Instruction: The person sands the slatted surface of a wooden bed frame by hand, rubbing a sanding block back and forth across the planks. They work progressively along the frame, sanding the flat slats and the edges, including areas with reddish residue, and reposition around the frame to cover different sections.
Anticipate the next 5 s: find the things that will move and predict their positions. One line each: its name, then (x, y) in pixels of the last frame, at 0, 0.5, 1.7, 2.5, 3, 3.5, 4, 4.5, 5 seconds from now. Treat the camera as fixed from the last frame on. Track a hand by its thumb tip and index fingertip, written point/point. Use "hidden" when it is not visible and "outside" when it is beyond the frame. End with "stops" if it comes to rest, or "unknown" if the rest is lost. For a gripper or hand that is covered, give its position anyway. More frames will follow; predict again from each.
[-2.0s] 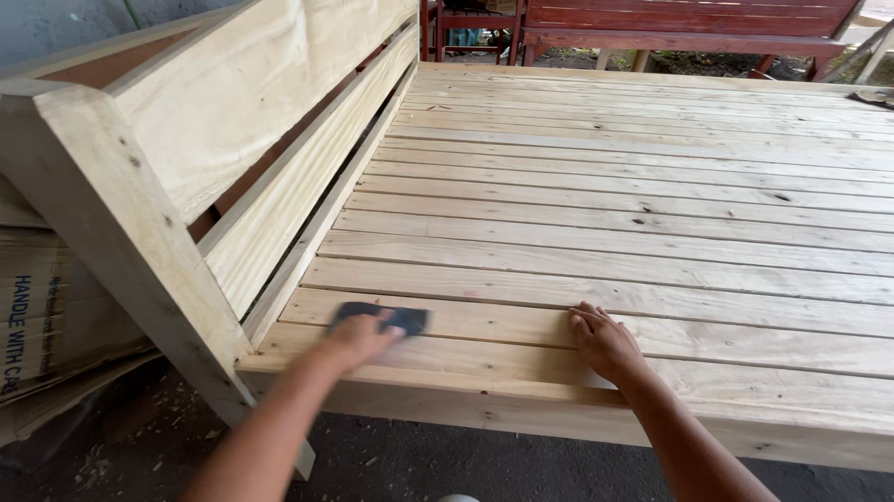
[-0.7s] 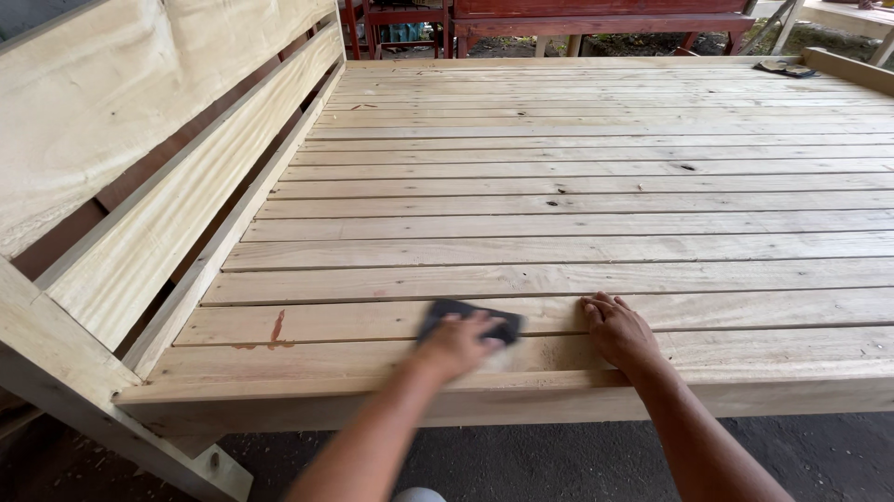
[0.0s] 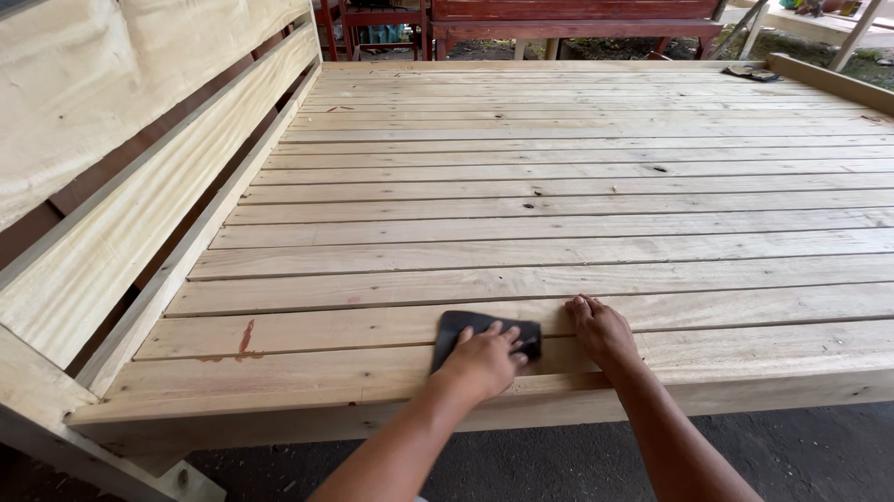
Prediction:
dark sandpaper-wrapped sanding block: (485, 342) (465, 343) (500, 335) (539, 294) (594, 334) (657, 336) (588, 331) (660, 317) (671, 322)
left hand: (525, 348)/(514, 326) (506, 347)/(495, 326) (543, 355)/(537, 324) (565, 322)/(566, 291) (596, 366)/(630, 344) (633, 348)/(625, 342) (597, 357)/(632, 335) (669, 358)/(704, 331) (700, 359)/(717, 335)
right hand: (578, 298)/(570, 304) (575, 296)/(565, 304) (657, 295)/(651, 310) (662, 295)/(644, 314) (687, 315)/(674, 320) (699, 342)/(699, 338) (749, 347)/(746, 336) (773, 354)/(758, 337) (798, 366)/(781, 358)

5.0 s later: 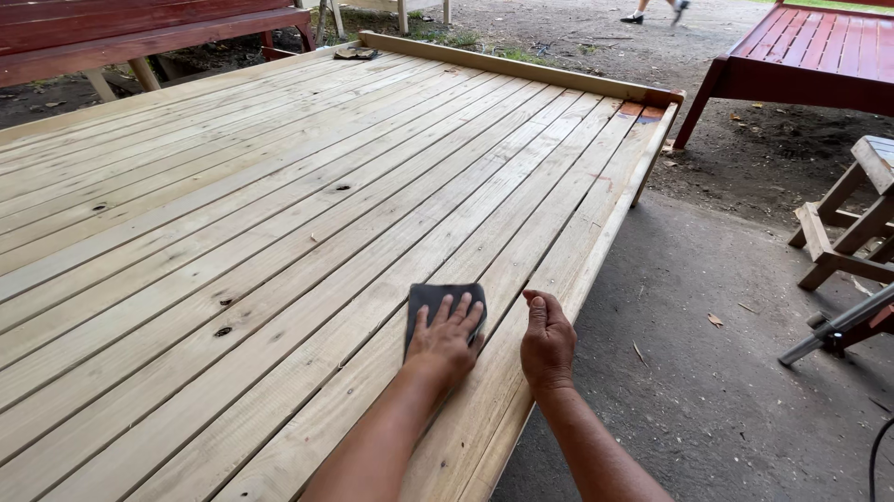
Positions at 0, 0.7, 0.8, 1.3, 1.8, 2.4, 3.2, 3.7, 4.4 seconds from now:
dark sandpaper-wrapped sanding block: (444, 319) (495, 324) (474, 361) (471, 367) (451, 400) (443, 401) (481, 406) (440, 444) (467, 388)
left hand: (483, 337)/(479, 305) (507, 364)/(536, 327) (477, 408)/(517, 369) (472, 416)/(506, 389) (463, 452)/(495, 416) (466, 444)/(496, 409) (501, 439)/(517, 390) (475, 456)/(481, 400) (494, 408)/(489, 353)
right hand: (537, 297)/(523, 294) (561, 295)/(537, 287) (560, 294)/(536, 287) (565, 298)/(537, 290) (576, 301)/(550, 289) (570, 300)/(543, 290) (552, 265)/(516, 270) (506, 255)/(475, 281) (504, 255)/(476, 284)

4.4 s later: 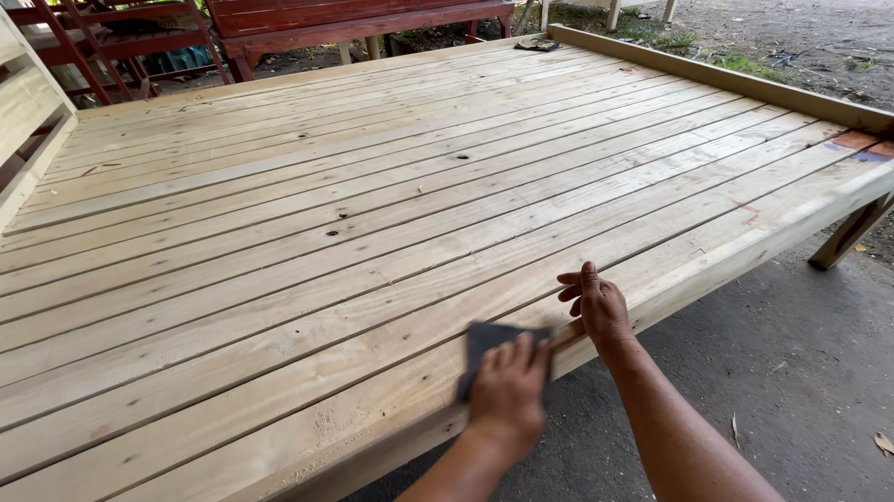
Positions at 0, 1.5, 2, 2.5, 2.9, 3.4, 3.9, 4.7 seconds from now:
dark sandpaper-wrapped sanding block: (504, 361) (314, 451) (299, 446) (442, 376) (291, 471) (297, 442) (343, 398) (408, 347)
left hand: (522, 389)/(537, 340) (350, 479)/(373, 408) (345, 458)/(356, 410) (470, 410)/(476, 358) (342, 497)/(336, 440) (340, 463)/(333, 421) (382, 423)/(382, 393) (449, 375)/(453, 349)
right hand: (588, 256)/(556, 277) (515, 271)/(509, 303) (512, 272)/(507, 304) (510, 272)/(506, 308) (508, 273)/(506, 308) (507, 273)/(509, 304) (509, 272)/(510, 304) (520, 281)/(506, 306)

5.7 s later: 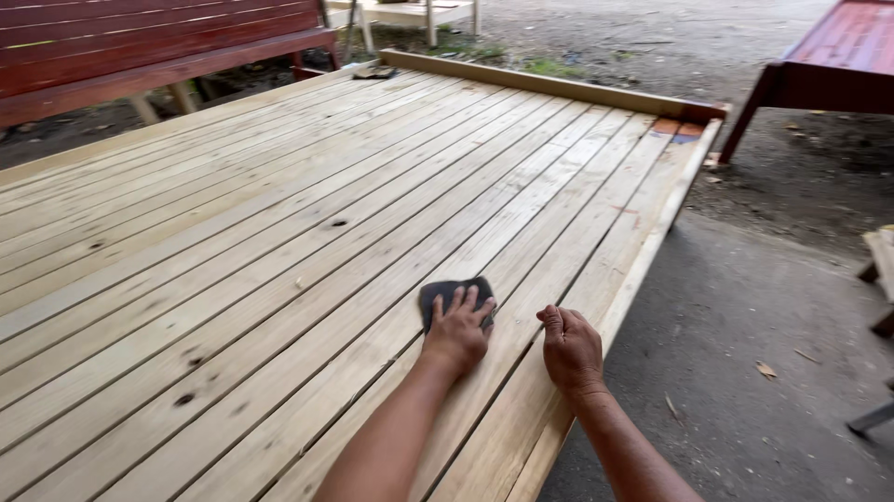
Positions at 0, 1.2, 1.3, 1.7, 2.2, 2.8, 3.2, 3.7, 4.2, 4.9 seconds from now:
dark sandpaper-wrapped sanding block: (457, 305) (502, 317) (507, 319) (526, 312) (490, 340) (437, 436) (544, 337) (524, 364) (516, 381) (517, 345)
left hand: (495, 331)/(497, 304) (533, 340)/(528, 327) (532, 347)/(528, 333) (508, 326)/(522, 294) (491, 363)/(512, 327) (495, 449)/(524, 410) (567, 378)/(590, 339) (538, 403)/(570, 364) (543, 411)/(564, 367) (535, 371)/(559, 327)
right hand: (551, 305)/(542, 315) (558, 342)/(533, 300) (545, 348)/(533, 321) (559, 318)/(550, 309) (578, 302)/(572, 294) (604, 292)/(593, 288) (614, 286)/(601, 283) (629, 288)/(602, 282) (592, 287)/(566, 290) (608, 284)/(577, 297)

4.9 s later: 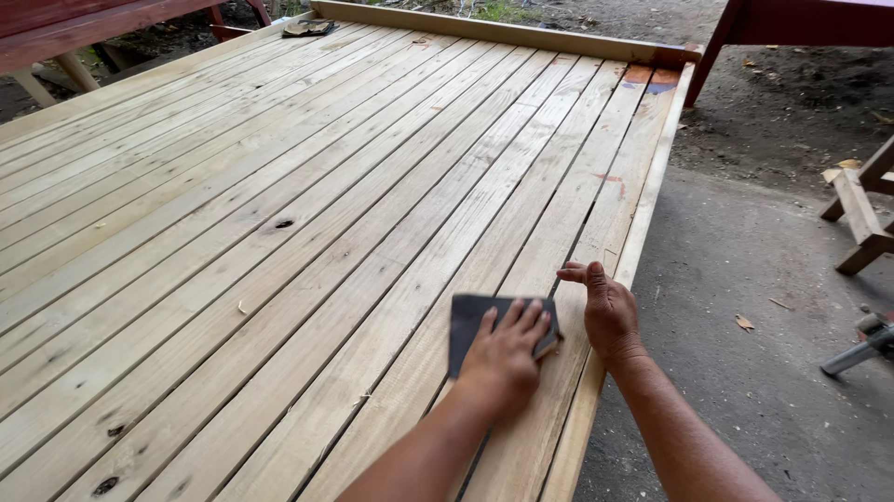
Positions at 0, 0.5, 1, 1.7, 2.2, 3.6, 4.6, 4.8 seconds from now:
dark sandpaper-wrapped sanding block: (503, 335) (452, 423) (517, 352) (509, 353) (487, 272) (483, 342) (549, 279) (524, 330)
left hand: (525, 361)/(545, 310) (490, 449)/(504, 386) (536, 390)/(560, 338) (542, 385)/(563, 337) (520, 284)/(528, 254) (501, 360)/(525, 319) (577, 306)/(594, 268) (549, 357)/(578, 313)
right hand: (595, 262)/(561, 275) (611, 263)/(570, 277) (608, 262)/(572, 268) (594, 262)/(559, 267) (548, 270)/(534, 271) (600, 267)/(573, 264) (622, 273)/(603, 253) (615, 275)/(597, 256)

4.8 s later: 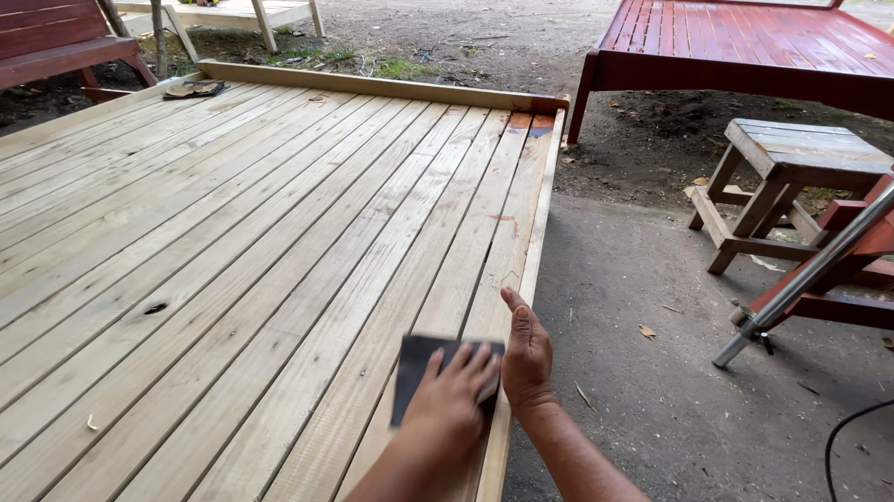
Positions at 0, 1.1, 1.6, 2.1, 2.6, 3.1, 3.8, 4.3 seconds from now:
dark sandpaper-wrapped sanding block: (447, 378) (458, 324) (434, 372) (415, 427) (455, 371) (491, 363) (472, 452) (486, 343)
left hand: (475, 403)/(498, 351) (480, 350)/(505, 309) (464, 404)/(487, 364) (449, 445)/(476, 402) (483, 369)/(480, 337) (516, 374)/(514, 338) (518, 471)/(526, 429) (529, 369)/(530, 335)
right hand: (524, 309)/(507, 292) (525, 307)/(500, 290) (524, 310)/(496, 295) (519, 308)/(492, 298) (529, 301)/(500, 291) (567, 282)/(518, 276) (552, 266)/(509, 276) (475, 346)/(464, 353)

